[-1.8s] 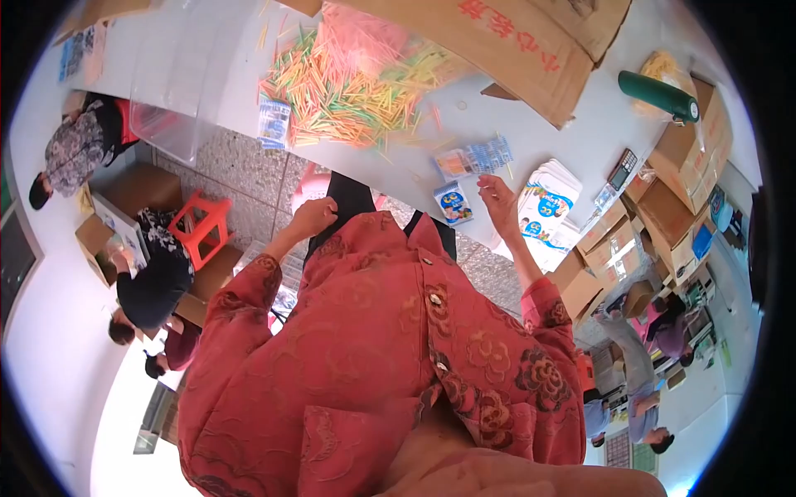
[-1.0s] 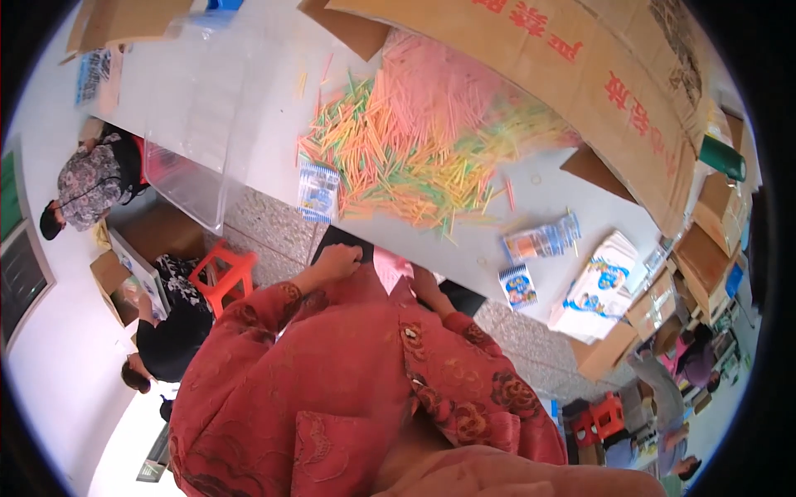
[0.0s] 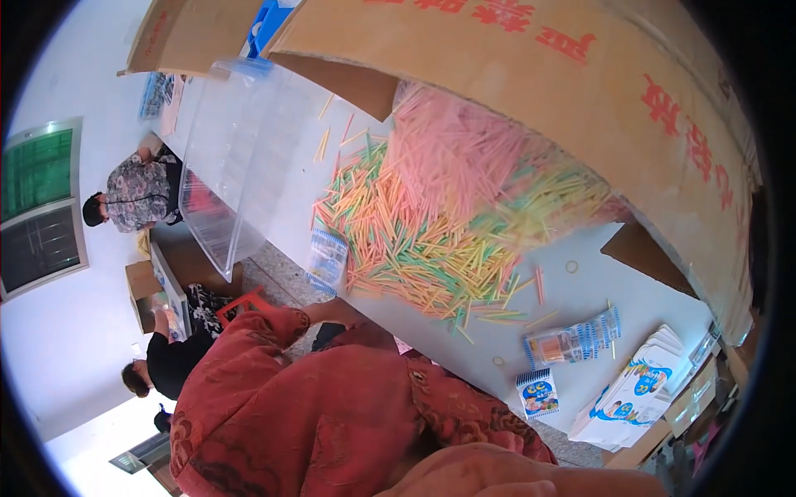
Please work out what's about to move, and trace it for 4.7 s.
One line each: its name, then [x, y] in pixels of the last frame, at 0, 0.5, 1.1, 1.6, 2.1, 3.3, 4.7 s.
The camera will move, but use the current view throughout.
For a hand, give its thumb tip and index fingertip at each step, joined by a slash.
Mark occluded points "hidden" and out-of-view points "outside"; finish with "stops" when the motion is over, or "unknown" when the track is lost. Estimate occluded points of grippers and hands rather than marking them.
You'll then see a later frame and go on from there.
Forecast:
stack of empty blue-and-white pouches: [327, 258] [327, 258] [327, 258] [327, 258] [327, 258] [352, 234] [349, 242]
left hand: [355, 327]/[355, 327] [373, 309]/[372, 312] [390, 307]/[389, 300] [318, 311]/[317, 306] [343, 282]/[343, 278] [368, 241]/[349, 220] [348, 228]/[337, 224]
right hand: [421, 299]/[429, 284] [433, 291]/[442, 279] [437, 314]/[444, 303] [445, 302]/[450, 296] [451, 299]/[454, 293] unknown

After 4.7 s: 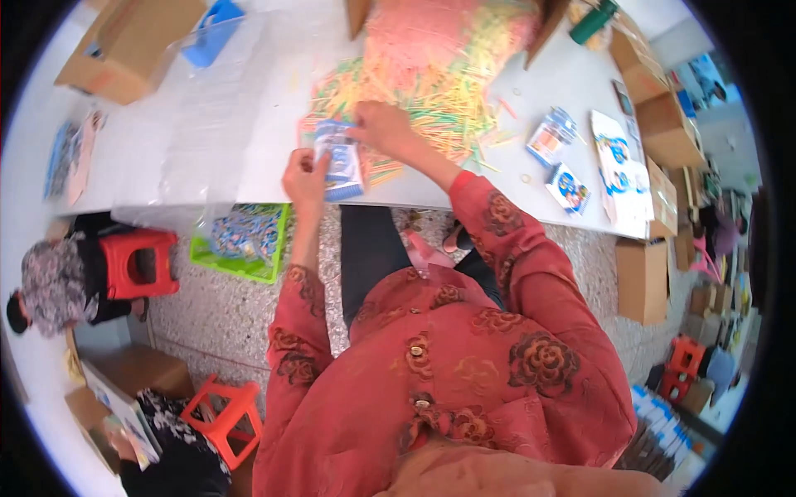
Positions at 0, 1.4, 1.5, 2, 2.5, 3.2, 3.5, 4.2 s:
left hand: [326, 156]/[314, 158] [287, 286]/[282, 264] [275, 344]/[275, 323] [280, 460]/[275, 452] outside outside [347, 389]/[357, 355] [418, 202]/[438, 186]
right hand: [349, 133]/[362, 125] [406, 124]/[400, 105] [420, 125]/[414, 107] [415, 132]/[405, 118] [404, 126]/[390, 113] [447, 141]/[438, 129] [498, 184]/[502, 170] [490, 239]/[490, 234]

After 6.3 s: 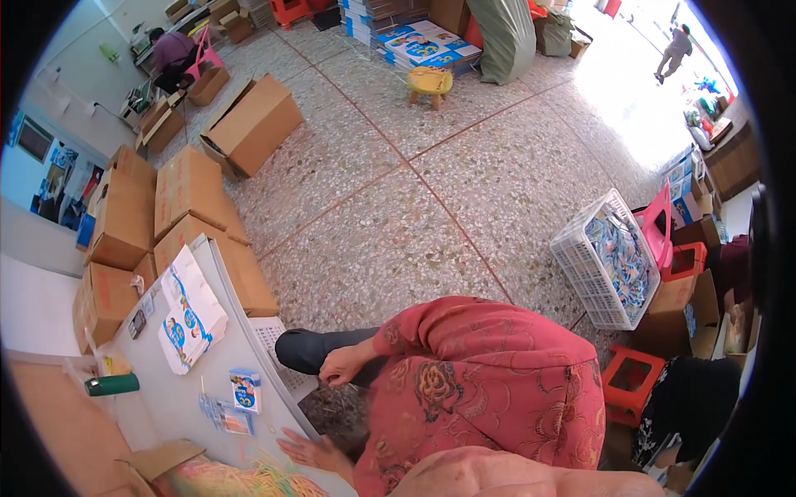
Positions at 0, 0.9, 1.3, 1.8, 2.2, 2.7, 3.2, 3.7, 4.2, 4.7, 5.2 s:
left hand: [322, 442]/[280, 433] [323, 443]/[283, 434] [323, 442]/[285, 437] [318, 440]/[288, 440] [328, 446]/[292, 438] [330, 441]/[292, 434] [326, 437]/[294, 435] [327, 450]/[307, 449] [352, 483]/[332, 488] [338, 477]/[320, 487] [342, 480]/[326, 488]
right hand: [332, 387]/[332, 383] [334, 394]/[334, 389] [336, 398]/[337, 392] [337, 405]/[336, 400] [340, 409]/[338, 405] [342, 404]/[339, 401] [340, 398]/[338, 394] [341, 399]/[340, 394] [347, 398]/[345, 392] [349, 409]/[348, 406] [362, 415]/[360, 412]

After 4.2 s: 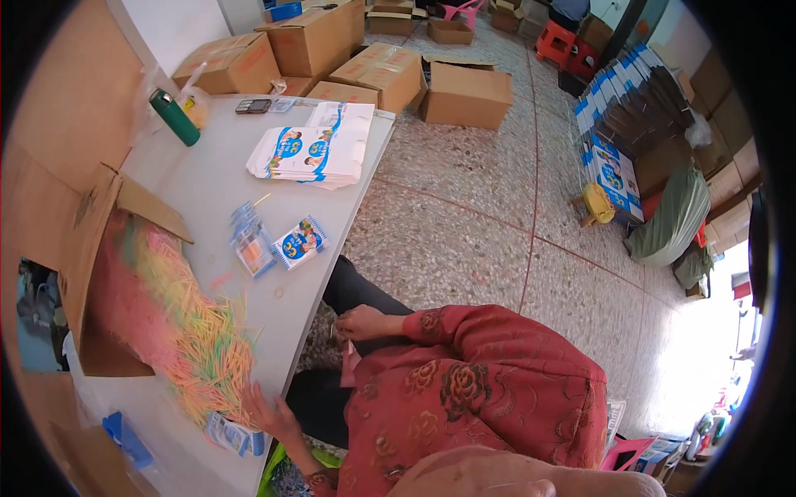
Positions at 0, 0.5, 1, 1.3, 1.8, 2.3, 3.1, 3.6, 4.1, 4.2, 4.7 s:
small blue-and-white candy pouch: hidden hidden hidden hidden hidden hidden [226, 425] [238, 405] [262, 389] stops
left hand: [272, 397]/[253, 384] [266, 381]/[243, 372] [265, 387]/[245, 378] [272, 374]/[252, 364] [257, 375]/[242, 370] [225, 439]/[214, 449] [226, 440]/[227, 444] [237, 422]/[244, 415] [270, 395]/[274, 404] [274, 394]/[279, 401] [275, 390]/[274, 393]
right hand: [340, 334]/[343, 329] [334, 343]/[333, 340] [334, 358]/[334, 355] [336, 351]/[332, 349] [290, 332]/[278, 328] [286, 297]/[275, 294] [277, 331]/[270, 328] [231, 385]/[224, 380] [255, 392]/[248, 384] [258, 391]/[248, 384] [268, 390]/[245, 393]

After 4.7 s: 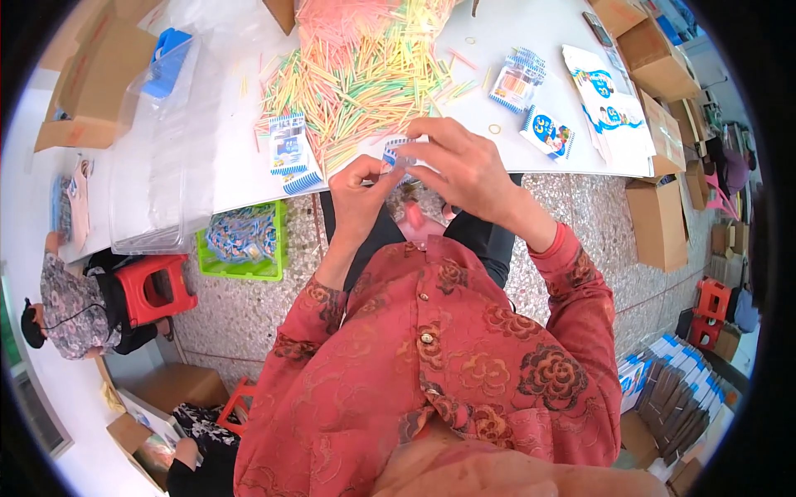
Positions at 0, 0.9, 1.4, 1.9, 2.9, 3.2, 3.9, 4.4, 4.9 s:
small blue-and-white candy pouch: [398, 158] [394, 161] [382, 161] [383, 147] [406, 127] [406, 127] [408, 109] [390, 106] [387, 114]
left hand: [396, 172]/[390, 173] [396, 179]/[391, 175] [385, 176]/[379, 171] [386, 163]/[381, 161] [405, 144]/[399, 140] [404, 142]/[398, 139] [406, 124]/[402, 116] [392, 118]/[390, 108] [385, 128]/[381, 122]
right hand: [417, 170]/[406, 146] [428, 136]/[417, 121] [413, 126]/[395, 111] [421, 110]/[412, 103] [412, 102]/[407, 100] [412, 102]/[408, 100] [412, 83]/[400, 75] [437, 124]/[428, 108] [426, 115]/[422, 111]

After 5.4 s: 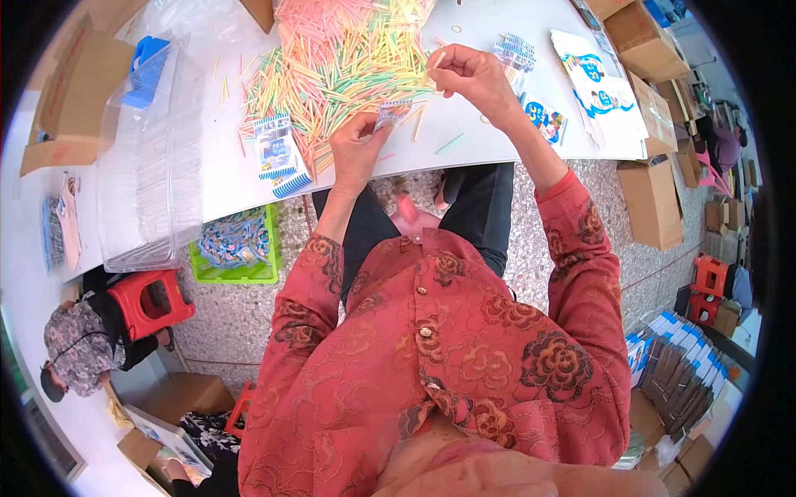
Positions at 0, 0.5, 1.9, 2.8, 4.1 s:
small blue-and-white candy pouch: [393, 113] [389, 118] [363, 115] [373, 117] [383, 124]
few colored candy sticks: [437, 63] [401, 98] hidden hidden hidden
left hand: [388, 128]/[382, 120] [391, 127]/[385, 119] [366, 124]/[365, 121] [373, 131]/[367, 127] [385, 135]/[377, 131]
right hand: [432, 72]/[432, 76] [403, 100]/[396, 90] [430, 117]/[425, 110] [421, 116]/[415, 110] [392, 107]/[396, 101]

